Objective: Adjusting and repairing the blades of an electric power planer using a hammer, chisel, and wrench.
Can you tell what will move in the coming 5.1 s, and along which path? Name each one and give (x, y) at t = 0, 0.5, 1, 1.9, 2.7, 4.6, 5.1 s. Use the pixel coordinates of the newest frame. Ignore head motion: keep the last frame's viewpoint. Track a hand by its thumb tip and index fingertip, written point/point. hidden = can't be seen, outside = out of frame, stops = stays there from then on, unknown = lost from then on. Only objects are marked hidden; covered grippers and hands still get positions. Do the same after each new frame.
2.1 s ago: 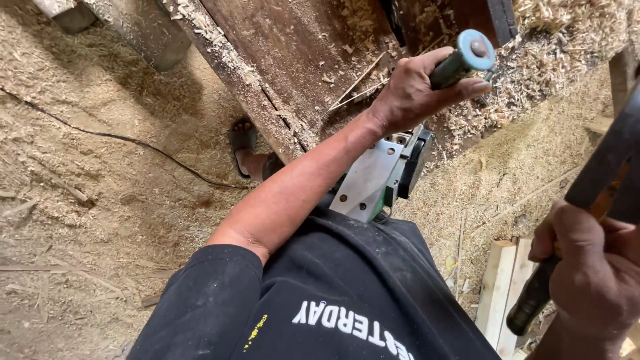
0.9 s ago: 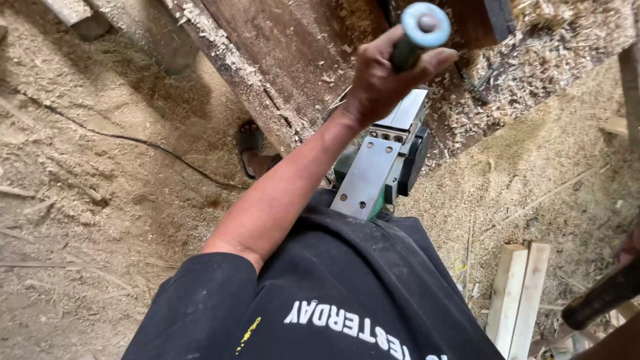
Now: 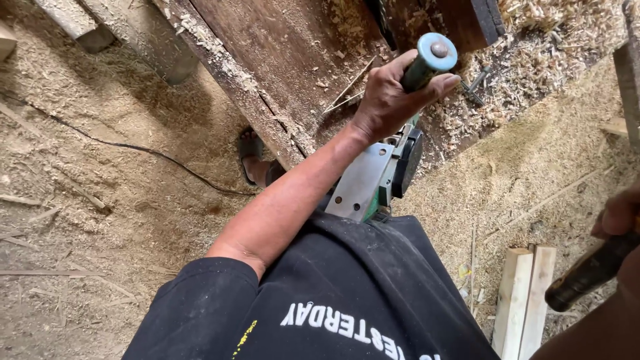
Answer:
chisel with blue-green handle: (415, 77) (425, 92) (420, 92) (408, 80) (401, 63) (416, 68) (413, 63)
claw hammer with orange and black handle: (605, 262) (507, 131) (579, 244) (568, 181) (562, 182) hidden (607, 202)
left hand: (452, 87)/(445, 64) (455, 106)/(451, 89) (450, 104)/(444, 88) (445, 89)/(441, 77) (443, 76)/(436, 61) (445, 77)/(437, 63) (434, 71)/(424, 62)
right hand: outside/(617, 223) (518, 140)/(535, 105) (471, 148)/(491, 98) (546, 181)/(600, 128) (540, 184)/(590, 134) unknown

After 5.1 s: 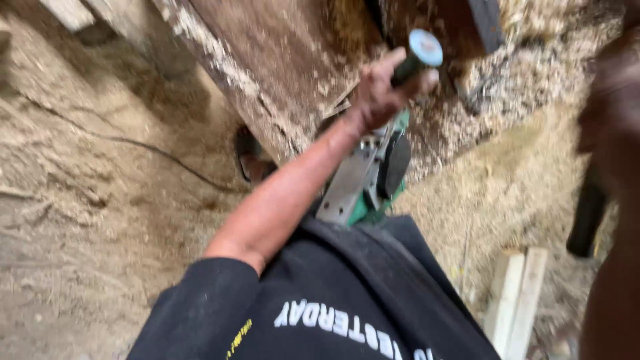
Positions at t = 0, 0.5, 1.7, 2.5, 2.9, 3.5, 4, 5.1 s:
chisel with blue-green handle: (405, 71) (400, 85) (402, 94) (404, 98) (387, 141) (406, 83) (407, 107) (406, 100)
claw hammer with orange and black handle: (590, 205) hidden (478, 132) (619, 253) (505, 149) (571, 218) (566, 224) (482, 130)
left hand: (425, 79)/(416, 70) (429, 96)/(428, 79) (430, 106)/(428, 96) (426, 114)/(431, 96) (412, 129)/(410, 101) (433, 105)/(417, 76) (437, 126)/(431, 118) (430, 115)/(426, 110)

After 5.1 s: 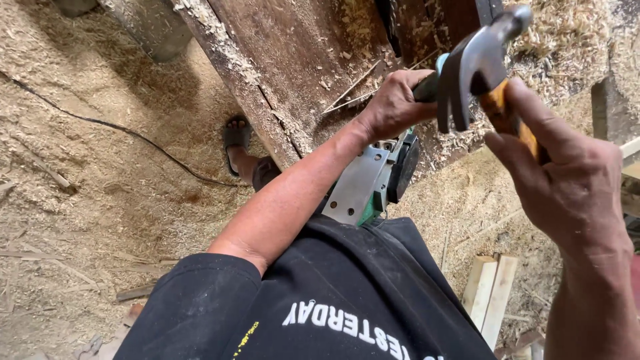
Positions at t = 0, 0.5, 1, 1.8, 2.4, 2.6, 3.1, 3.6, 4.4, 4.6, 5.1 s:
chisel with blue-green handle: (425, 89) (415, 84) (421, 98) (425, 102) (424, 118) (406, 106) (347, 133) (366, 147) (324, 80) (318, 71) (317, 67)
claw hammer with orange and black handle: (510, 120) hidden hidden (588, 166) (498, 160) (592, 166) (505, 188) (433, 158) (510, 137) (498, 132) (483, 106)
green and silver electric planer: (368, 174) (368, 174) (368, 174) (368, 174) (368, 174) (368, 174) (368, 174) (393, 119) (384, 141) stops
left hand: (449, 105)/(443, 101) (446, 107)/(441, 101) (450, 114)/(445, 109) (451, 118)/(445, 114) (446, 126)/(444, 118) (438, 116)/(435, 106) (371, 145)/(349, 146) (380, 172)/(362, 162) (332, 88)/(344, 73) (328, 75)/(354, 66) (340, 81)/(354, 45)

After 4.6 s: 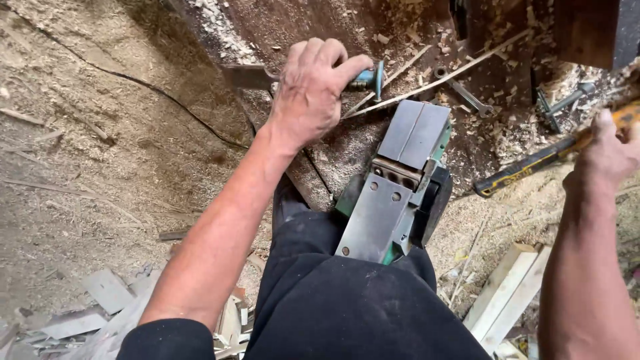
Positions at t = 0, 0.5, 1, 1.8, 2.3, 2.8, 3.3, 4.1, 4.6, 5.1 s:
chisel with blue-green handle: (305, 78) (301, 76) (441, 123) stops
green and silver electric planer: (394, 183) (391, 179) (466, 243) (463, 268) (467, 268) (470, 278) (469, 273) (457, 274) (459, 243) (395, 173)
left hand: (323, 76)/(363, 66) (340, 89)/(363, 36) (417, 243)/(432, 151) (431, 267)/(433, 190) (435, 257)/(430, 194) (434, 278)/(442, 208) (439, 264)/(442, 199) (423, 274)/(432, 200) (435, 241)/(451, 169) (388, 149)/(393, 107)
right hand: (602, 129)/(613, 125) (399, 207)/(449, 159) (479, 278)/(461, 208) (476, 301)/(466, 236) (486, 304)/(468, 227) (484, 312)/(475, 235) (482, 299)/(465, 225) (477, 308)/(475, 222) (461, 256)/(454, 204) (408, 187)/(419, 139)

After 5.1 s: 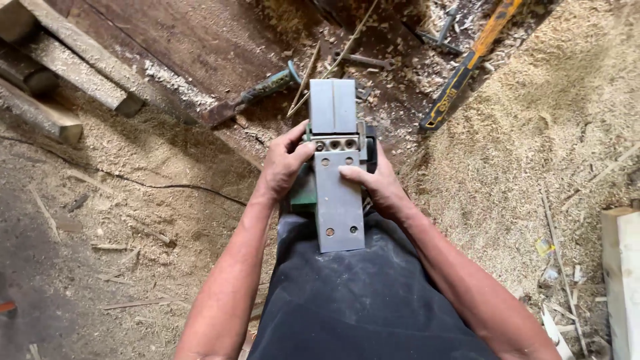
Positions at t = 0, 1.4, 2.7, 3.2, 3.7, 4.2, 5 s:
chisel with blue-green handle: (251, 95) (251, 95) (251, 95) (279, 77) (402, 179) (395, 172) (430, 142)
green and silver electric planer: (336, 163) (344, 167) (343, 176) (339, 180) (346, 175) stops
left hand: (315, 143)/(317, 118) (331, 146)/(331, 137) (327, 152)/(328, 140) (325, 153)/(329, 144) (331, 154)/(322, 139) stops
right hand: (345, 168)/(354, 136) (360, 154)/(361, 155) (300, 98)/(301, 93) (313, 114)/(325, 99) (426, 225)/(431, 190) (433, 209)/(437, 180) (443, 201)/(451, 169)

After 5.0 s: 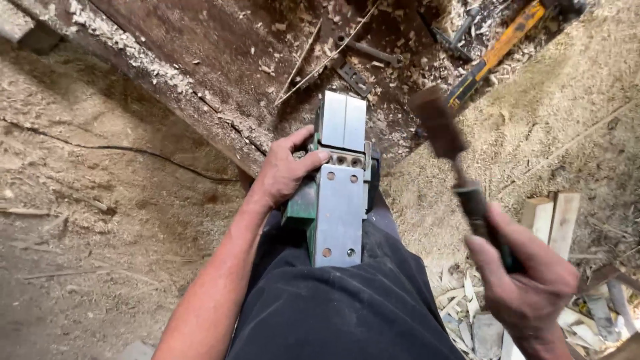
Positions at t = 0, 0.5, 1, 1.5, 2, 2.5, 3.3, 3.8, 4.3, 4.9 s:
chisel with blue-green handle: (464, 185) (471, 178) (494, 181) (426, 200) (430, 176) (429, 197) (438, 96) (411, 85) stops
small metal wrench: (371, 51) (371, 51) (371, 51) (371, 51) (371, 51) (371, 51) (371, 51) (374, 46) (385, 55) (418, 158)
pair of thin wooden sticks: (314, 62) (314, 62) (314, 62) (314, 62) (314, 62) (314, 62) (314, 62) (314, 62) (316, 62) (245, 47)
left hand: (326, 155)/(316, 125) (326, 155)/(315, 125) (327, 156)/(317, 126) (325, 156)/(312, 125) (317, 163)/(315, 127) (320, 154)/(313, 126) (318, 154)/(306, 126) (318, 149)/(308, 123) (294, 102)/(277, 79) (258, 102)/(240, 87)
right hand: (457, 241)/(472, 209) (459, 237)/(476, 204) (467, 240)/(484, 209) (439, 245)/(449, 213) (433, 228)/(446, 192) (451, 234)/(461, 203) (417, 124)/(420, 135) (394, 62)/(410, 55) (398, 61)/(406, 63) (434, 89)/(423, 88)

